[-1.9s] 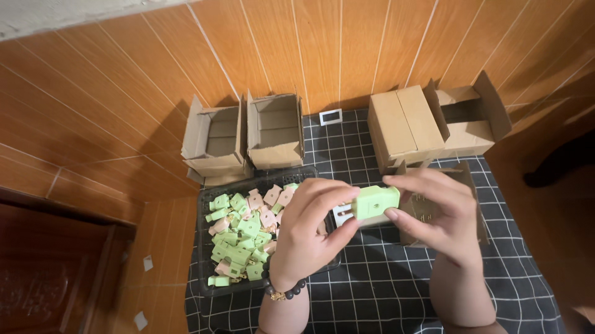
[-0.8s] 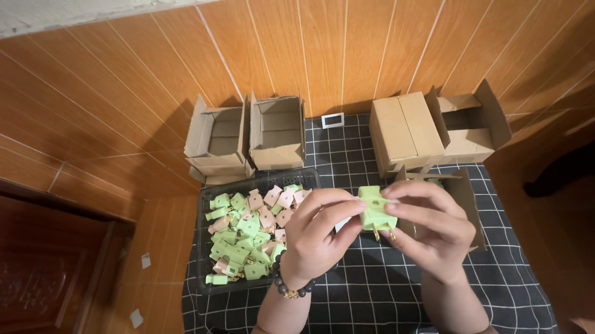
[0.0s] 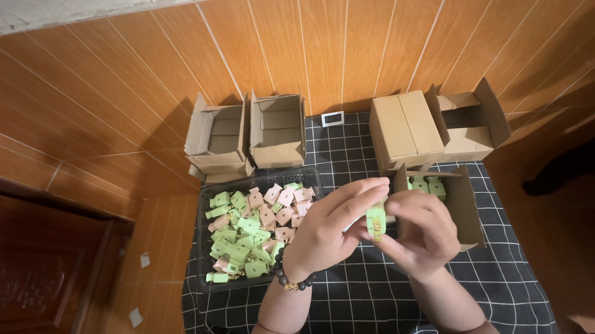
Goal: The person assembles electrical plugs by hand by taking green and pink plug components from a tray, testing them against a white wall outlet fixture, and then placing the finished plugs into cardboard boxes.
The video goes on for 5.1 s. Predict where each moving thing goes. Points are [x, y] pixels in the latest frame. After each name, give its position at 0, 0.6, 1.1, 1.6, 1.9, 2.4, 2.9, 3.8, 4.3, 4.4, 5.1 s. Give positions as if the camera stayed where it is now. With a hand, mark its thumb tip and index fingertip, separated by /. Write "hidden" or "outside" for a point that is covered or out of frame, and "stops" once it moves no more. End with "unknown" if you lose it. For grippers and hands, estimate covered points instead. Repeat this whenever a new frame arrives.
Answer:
green plug: [376, 219] [384, 219] [377, 223] [391, 228] [381, 224] [378, 220] [380, 227] [369, 231] [372, 231] [372, 234] [373, 212]
left hand: [366, 213]/[381, 188] [368, 230]/[353, 204] [377, 216]/[381, 196] [376, 248]/[370, 218] [360, 230]/[362, 211] [361, 219]/[363, 201] [368, 249]/[357, 216] [373, 260]/[368, 231] [372, 257]/[363, 228] [373, 261]/[368, 231] [364, 231]/[358, 208]
right hand: [367, 231]/[390, 210] [395, 237]/[399, 196] [365, 245]/[381, 219] [396, 257]/[404, 210] [381, 237]/[397, 211] [379, 236]/[396, 211] [393, 253]/[394, 210] [373, 240]/[373, 203] [390, 216]/[367, 233] [385, 209]/[360, 239] [400, 201]/[383, 215]

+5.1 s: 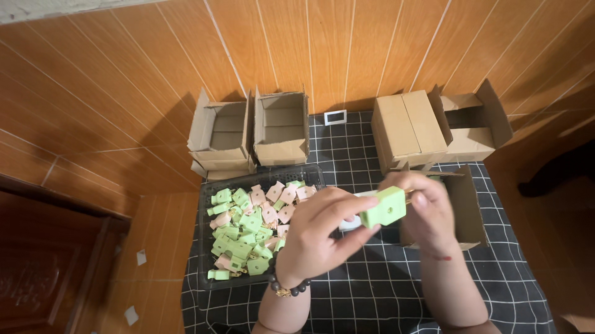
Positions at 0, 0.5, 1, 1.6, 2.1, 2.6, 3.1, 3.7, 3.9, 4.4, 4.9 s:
green plug: [385, 207] [386, 206] [388, 216] [395, 228] [396, 236] [357, 199] [373, 190] [374, 194] [377, 200] [350, 191] [350, 198]
left hand: [377, 226]/[371, 203] [371, 222]/[370, 191] [369, 218]/[378, 189] [378, 232]/[388, 200] [385, 256]/[388, 220] [363, 207]/[364, 190] [377, 201]/[370, 193] [377, 207]/[370, 193] [380, 205]/[372, 190] [354, 192]/[360, 191] [353, 196]/[355, 191]
right hand: [412, 197]/[394, 211] [419, 207]/[421, 226] [402, 236]/[418, 233] [412, 247]/[425, 233] [423, 241]/[427, 222] [357, 243]/[365, 216] [350, 255]/[351, 232] stops

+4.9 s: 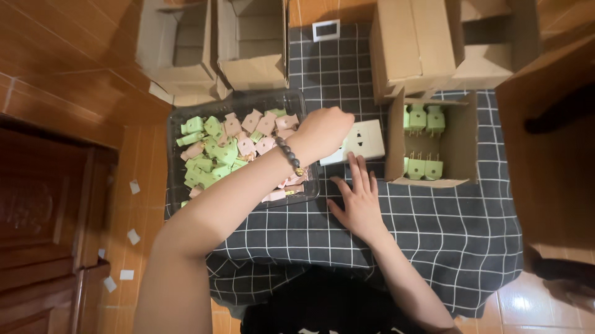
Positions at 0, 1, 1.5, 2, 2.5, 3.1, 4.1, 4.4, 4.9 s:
green plug: [331, 143] [329, 161] [343, 234] [449, 189] hidden hidden [414, 157] stops
white wall outlet fixture: [353, 142] [353, 142] [353, 142] [353, 142] [353, 142] [353, 142] [353, 142] [347, 144] [340, 124]
cardboard box of green plugs: [431, 141] [431, 141] [431, 141] [431, 141] [431, 141] [431, 141] [430, 149] [425, 151] [426, 162]
left hand: [338, 139]/[341, 132] [333, 174]/[333, 151] [334, 242]/[344, 215] [434, 188]/[436, 183] [421, 133]/[419, 137] [419, 137]/[415, 144] [396, 148]/[399, 126] [347, 166]/[365, 122] [347, 131]/[361, 105]
right hand: [329, 204]/[333, 181] [329, 205]/[332, 180] [345, 242]/[343, 220] [427, 200]/[457, 159] [441, 183]/[467, 154] [436, 185]/[478, 149] [440, 192]/[470, 158] [433, 200]/[471, 158] [435, 218]/[472, 170]

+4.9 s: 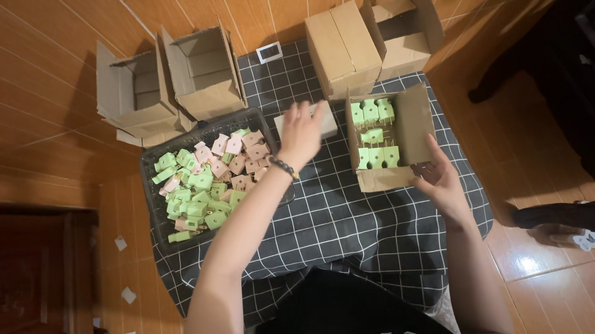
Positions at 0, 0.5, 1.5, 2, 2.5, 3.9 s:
cardboard box of green plugs: [389, 139] [394, 149] [342, 175] [342, 179] [342, 179] [348, 177]
left hand: [315, 129]/[321, 104] [356, 149]/[365, 131] [357, 252]/[363, 230] [329, 244]/[327, 195] [320, 201]/[332, 178] [334, 215]/[343, 171]
right hand: [410, 185]/[428, 136] [426, 188]/[437, 139] [364, 149]/[353, 135] [386, 177]/[374, 173] [380, 191]/[389, 151] [376, 200]/[368, 165]

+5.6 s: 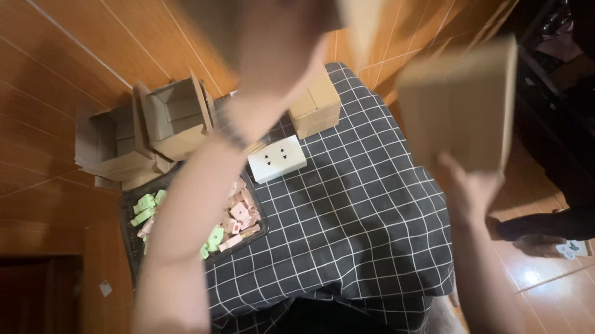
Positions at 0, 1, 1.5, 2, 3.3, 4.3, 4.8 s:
cardboard box of green plugs: [457, 107] [356, 78] [359, 79] [350, 82] stops
empty open cardboard box: hidden hidden [208, 231] [331, 215] [341, 214] [329, 195] [331, 200]
right hand: [442, 153]/[459, 141] [352, 88]/[370, 99] [357, 90]/[362, 106] [362, 187]/[359, 173] [395, 244]/[376, 189] [367, 218]/[375, 209] [367, 217]/[372, 212]

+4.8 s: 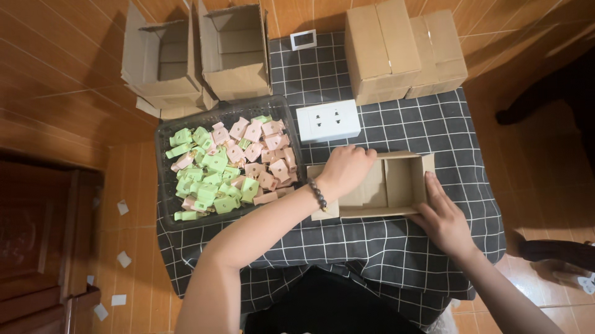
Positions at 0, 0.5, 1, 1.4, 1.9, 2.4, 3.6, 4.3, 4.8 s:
white wall outlet fixture: [328, 121] [328, 121] [328, 121] [328, 121] [328, 121] [328, 121] [290, 149] [319, 216] [319, 209]
empty open cardboard box: [379, 186] [367, 164] [365, 174] [365, 174] [365, 174] [392, 173] [395, 174] [395, 174] [399, 169]
pink plug: hidden hidden [271, 131] [357, 146] [364, 134] [308, 113] [234, 173] [234, 171] [302, 244]
left hand: [362, 159]/[362, 162] [265, 147]/[274, 133] [276, 146]/[272, 132] [345, 163]/[346, 139] [345, 151]/[345, 122] [300, 131]/[285, 102] [235, 184]/[223, 176] [236, 182]/[224, 172] [296, 247]/[297, 238]
right hand: [407, 211]/[414, 207] [391, 205]/[401, 182] [390, 202]/[402, 172] [368, 163]/[386, 131] [378, 161]/[397, 101] [436, 158]/[440, 121] [318, 165]/[283, 114] [330, 236]/[298, 235] [388, 216]/[384, 189]

